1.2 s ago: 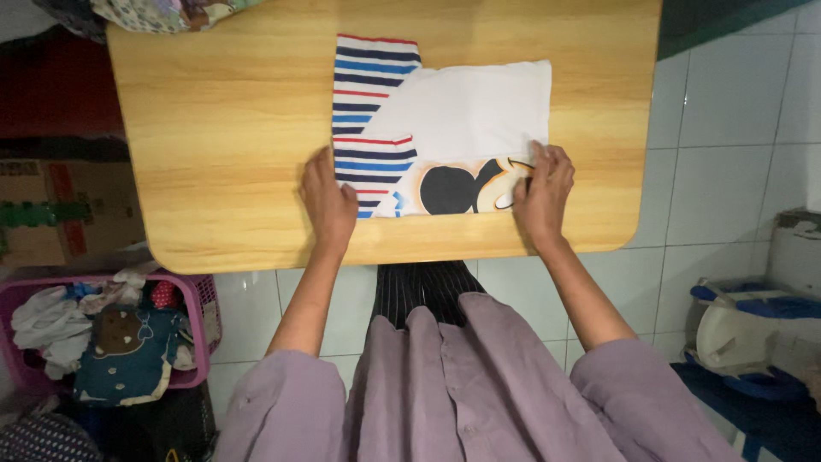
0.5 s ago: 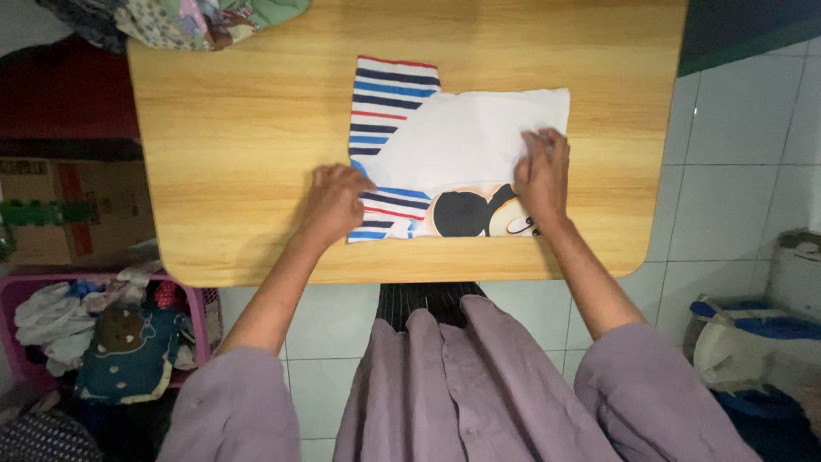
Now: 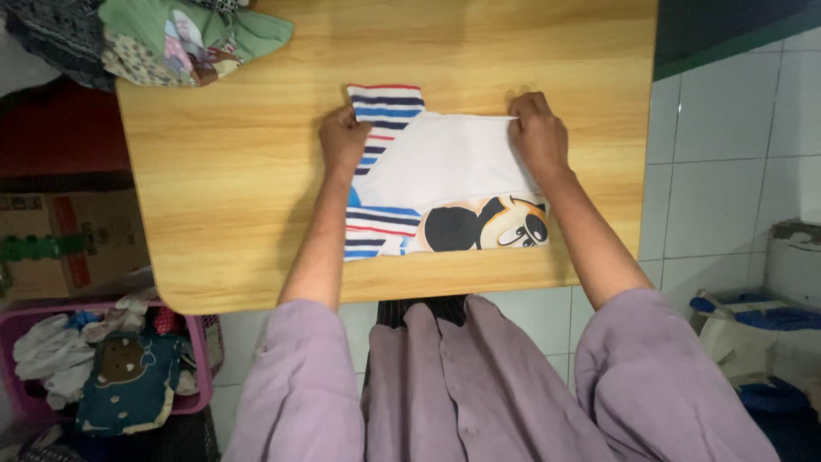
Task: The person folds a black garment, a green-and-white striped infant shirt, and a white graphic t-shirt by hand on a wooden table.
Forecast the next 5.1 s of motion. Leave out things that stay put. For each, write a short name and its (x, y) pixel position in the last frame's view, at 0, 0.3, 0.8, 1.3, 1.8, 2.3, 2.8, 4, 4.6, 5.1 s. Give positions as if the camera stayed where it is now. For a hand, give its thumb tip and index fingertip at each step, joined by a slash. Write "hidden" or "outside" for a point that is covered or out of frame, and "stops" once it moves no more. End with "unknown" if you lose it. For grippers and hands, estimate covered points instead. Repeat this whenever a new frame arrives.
white Mickey Mouse t-shirt with striped sleeves: (444, 180) (445, 202) (441, 206) (446, 202) (451, 208) (454, 212) (453, 212) (463, 194) (487, 208) (491, 221)
left hand: (367, 123)/(362, 120) (360, 206)/(361, 187) (376, 212)/(372, 211) (376, 241)/(374, 233) (373, 238)/(372, 233) (376, 195)/(377, 174) (405, 200)/(384, 170) (455, 215)/(434, 169) (458, 260)/(463, 245) (461, 250)/(466, 225)
right hand: (517, 119)/(517, 112) (531, 191)/(533, 179) (504, 217)/(501, 201) (464, 222)/(461, 207) (430, 243)/(419, 230) (435, 205)/(431, 182) (423, 215)/(426, 183) (479, 182)/(444, 176) (521, 211)/(522, 193) (529, 215)/(548, 191)

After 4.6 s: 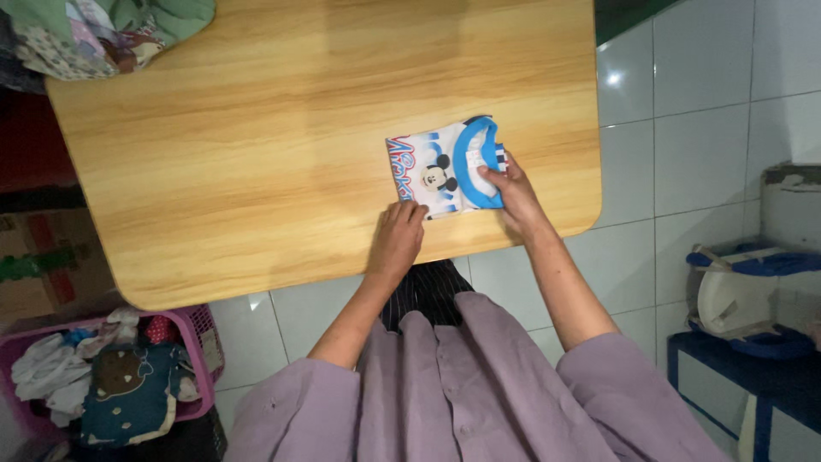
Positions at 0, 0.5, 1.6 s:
white Mickey Mouse t-shirt with striped sleeves: (445, 168) (449, 180) (467, 175)
left hand: (421, 225)/(424, 209) (423, 214)/(424, 188) (444, 178)/(447, 154)
right hand: (481, 168)/(482, 149) (486, 169)/(504, 142) (478, 228)/(480, 212)

